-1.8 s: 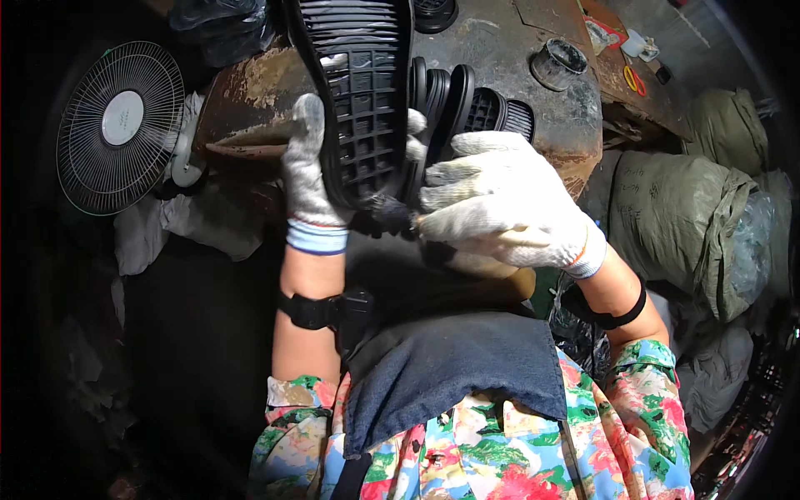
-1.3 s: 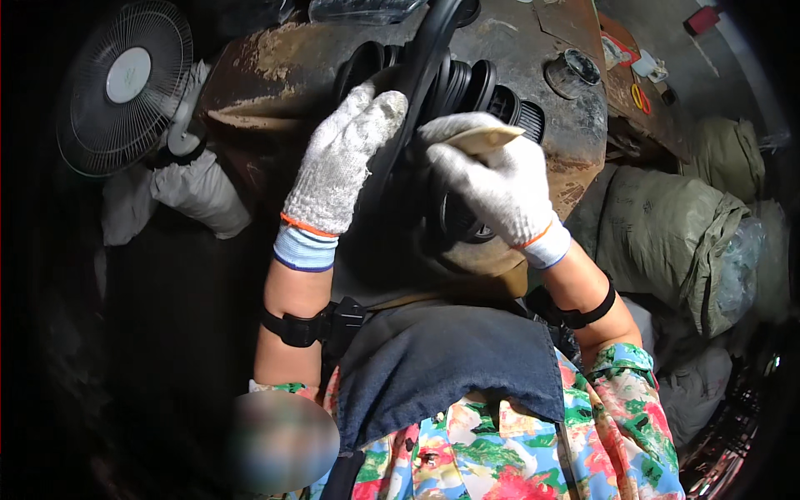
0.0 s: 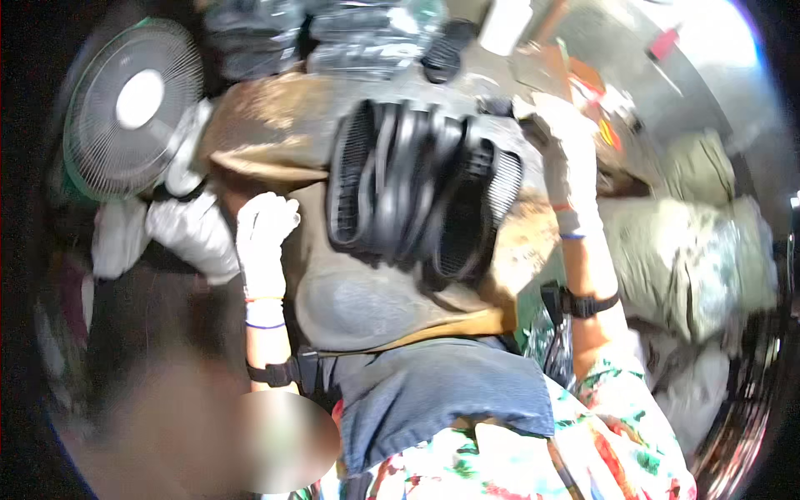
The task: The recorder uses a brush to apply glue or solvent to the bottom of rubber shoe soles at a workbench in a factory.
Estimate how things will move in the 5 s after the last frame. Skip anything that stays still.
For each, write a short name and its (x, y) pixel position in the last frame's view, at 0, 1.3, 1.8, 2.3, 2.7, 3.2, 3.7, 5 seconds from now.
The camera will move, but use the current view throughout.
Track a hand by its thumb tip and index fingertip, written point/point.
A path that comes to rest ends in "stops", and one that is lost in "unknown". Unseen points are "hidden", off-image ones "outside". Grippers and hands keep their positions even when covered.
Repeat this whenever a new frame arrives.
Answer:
wooden-handled glue brush: (519, 110) (594, 106) (522, 106) (489, 232) (567, 147) (525, 108) (495, 118) (490, 206)
black rubber shoe sole: (352, 175) (436, 126) (464, 179) (444, 154) (458, 182) (444, 186) (439, 187) (422, 190)
left hand: (280, 214)/(284, 205) (392, 121)/(459, 118) (418, 159)/(477, 172) (398, 141)/(448, 156) (419, 170)/(450, 173) (395, 171)/(455, 188) (398, 165)/(462, 168) (416, 195)/(425, 179)
right hand: (551, 131)/(547, 117) (585, 124)/(589, 114) (526, 109)/(521, 97) (490, 235)/(489, 215) (552, 148)/(552, 136) (511, 108)/(514, 97) (496, 123)/(494, 111) (464, 223)/(459, 203)

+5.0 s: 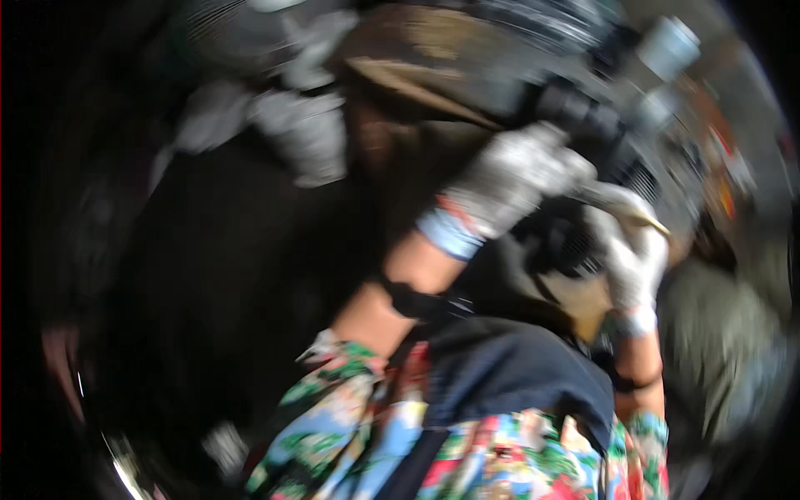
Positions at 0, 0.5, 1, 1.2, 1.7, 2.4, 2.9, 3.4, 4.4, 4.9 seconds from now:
wooden-handled glue brush: (619, 206) (635, 144) (626, 134) (666, 140) (720, 173) (705, 165) (703, 155) (688, 133) (681, 188) (684, 143)
black rubber shoe sole: (556, 162) (393, 224) hidden hidden hidden hidden hidden hidden hidden hidden
black rubber shoe sole: (524, 117) (524, 117) (524, 117) (524, 117) (524, 117) (512, 59) (600, 84) (623, 173) (622, 157) (612, 173)
left hand: (551, 166)/(563, 152) (353, 238)/(397, 230) (324, 182)/(321, 158) (462, 146)/(460, 130) (510, 133)/(524, 129) (497, 53)/(501, 45) (573, 59)/(642, 102) (593, 125)/(623, 169) (600, 134)/(603, 151) (575, 138)/(607, 182)
right hand: (588, 213)/(588, 191) (650, 149)/(638, 133) (665, 178)/(665, 155) (686, 174)/(685, 152) (725, 181)/(727, 172) (715, 172)/(716, 161) (716, 178)/(717, 173) (691, 138)/(688, 125) (670, 185)/(673, 171) (675, 143)/(678, 134)

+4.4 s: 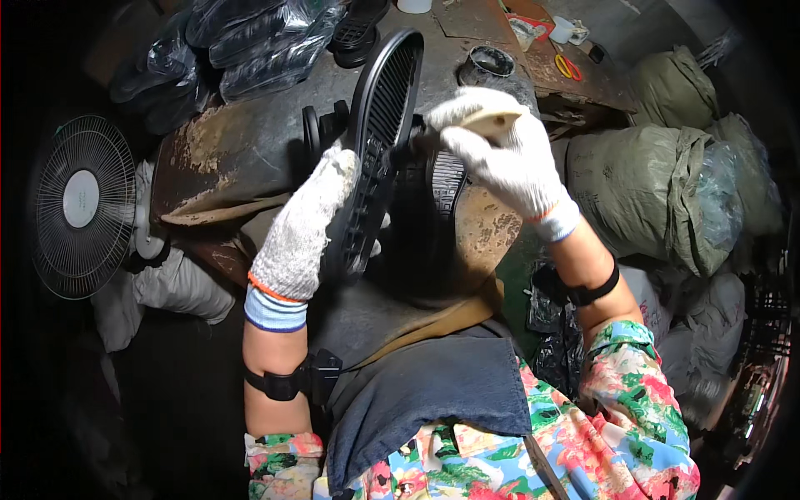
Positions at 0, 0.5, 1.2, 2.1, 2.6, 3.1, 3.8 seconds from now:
wooden-handled glue brush: (460, 127) (445, 72) (397, 103) (341, 261) (359, 225) (407, 104) (418, 79)
black rubber shoe sole: (372, 156) (375, 178) (364, 188) (320, 170) (292, 148) (321, 272) hidden
left hand: (331, 160)/(363, 159) (320, 178)/(385, 184) (311, 178)/(391, 173) (279, 178)/(342, 145) (269, 192)/(288, 171) (310, 281)/(347, 267) (277, 244)/(269, 236)
right hand: (445, 136)/(437, 120) (434, 82)/(431, 70) (390, 118)/(380, 107) (369, 274)/(339, 261) (344, 244)/(335, 229) (404, 106)/(393, 96) (446, 90)/(439, 71)

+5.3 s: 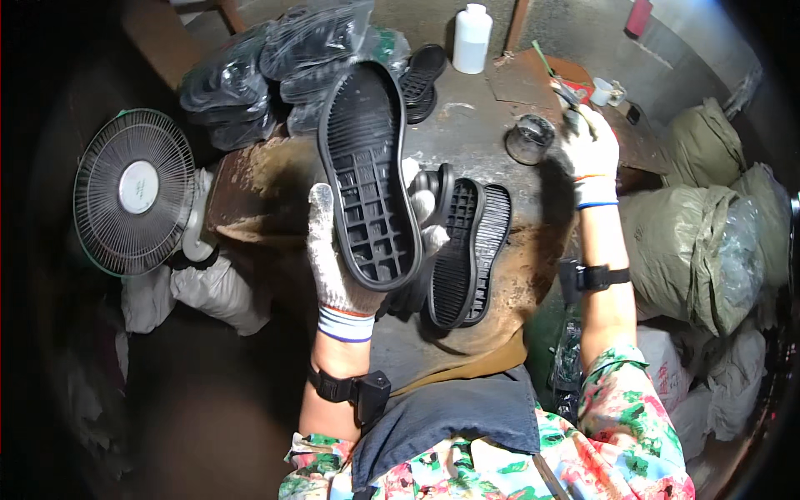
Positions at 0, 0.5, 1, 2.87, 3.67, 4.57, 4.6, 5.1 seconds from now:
wooden-handled glue brush: (568, 102) (473, 127) (444, 288) (446, 168) (413, 290) (513, 169) (513, 169) (579, 125)
black rubber shoe sole: (369, 177) (423, 233) (390, 212) (404, 256) (355, 219) hidden hidden hidden
left hand: (313, 192)/(395, 165) (367, 227)/(426, 227) (346, 205)/(401, 200) (361, 239)/(419, 228) (293, 235)/(356, 224) (181, 446)/(174, 413) (178, 447)/(172, 416) (377, 252)/(370, 241)
right hand: (576, 117)/(571, 109) (480, 126)/(471, 116) (434, 295)/(430, 276) (427, 180)/(417, 168) (402, 310)/(395, 291) (517, 170)/(506, 157) (518, 172)/(508, 159) (589, 133)/(584, 117)

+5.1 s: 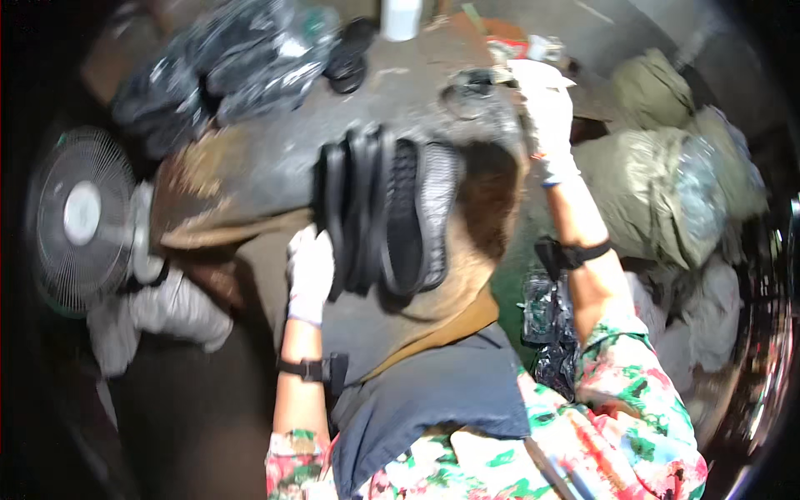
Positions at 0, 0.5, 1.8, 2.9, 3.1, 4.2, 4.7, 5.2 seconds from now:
wooden-handled glue brush: (510, 75) (483, 86) (472, 62) (378, 240) (399, 237) (391, 101) (365, 102) (328, 258)
black rubber shoe sole: (332, 212) (331, 217) (318, 178) (307, 165) (324, 173) (341, 211) (334, 216) (295, 198)
left hand: (321, 237)/(312, 228) (315, 226)/(338, 215) (279, 179)/(351, 157) (262, 173)/(329, 158) (282, 180)/(330, 184) (290, 199)/(367, 190) (285, 208)/(364, 198) (259, 224)/(295, 195)
right hand: (521, 82)/(514, 67) (476, 83)/(478, 82) (482, 70)/(486, 58) (377, 249)/(371, 210) (390, 248)/(382, 223) (363, 105)/(363, 93) (365, 110)/(355, 101) (336, 274)/(306, 261)

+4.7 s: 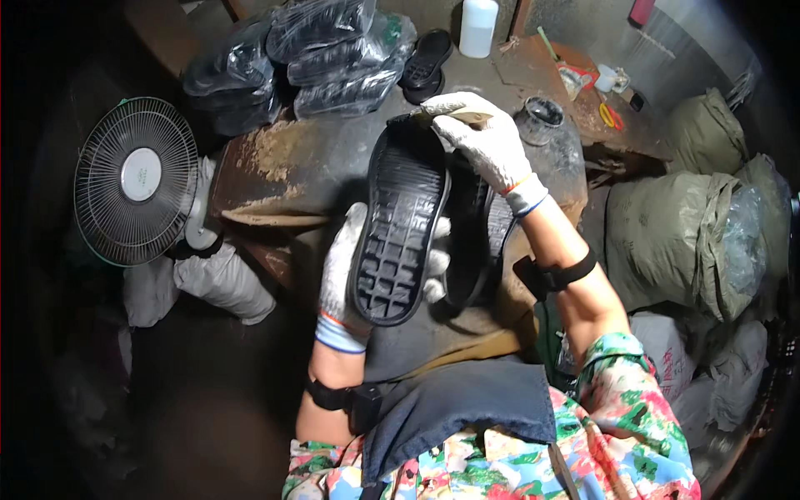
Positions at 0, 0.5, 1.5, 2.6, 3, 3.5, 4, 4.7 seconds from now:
wooden-handled glue brush: (441, 119) (394, 259) (475, 145) (586, 113) (546, 109) (550, 109) (555, 99) (445, 204)
black rubber shoe sole: (401, 221) (366, 200) (409, 261) hidden hidden hidden hidden hidden
black rubber shoe sole: hidden hidden hidden (438, 246) (443, 270) (427, 233) (449, 173) (427, 202)
left hand: (356, 207)/(432, 208) (328, 218)/(368, 197) (391, 267)/(402, 260) (395, 252)/(391, 223) (391, 269)/(387, 258) (372, 276)/(395, 235) (392, 184)/(454, 174) (380, 204)/(430, 192)
right hand: (440, 127)/(431, 117) (398, 275)/(373, 259) (472, 148)/(462, 137) (601, 121)/(595, 107) (542, 108)/(541, 106) (563, 105)/(557, 93) (552, 112)/(550, 103) (445, 210)/(438, 196)

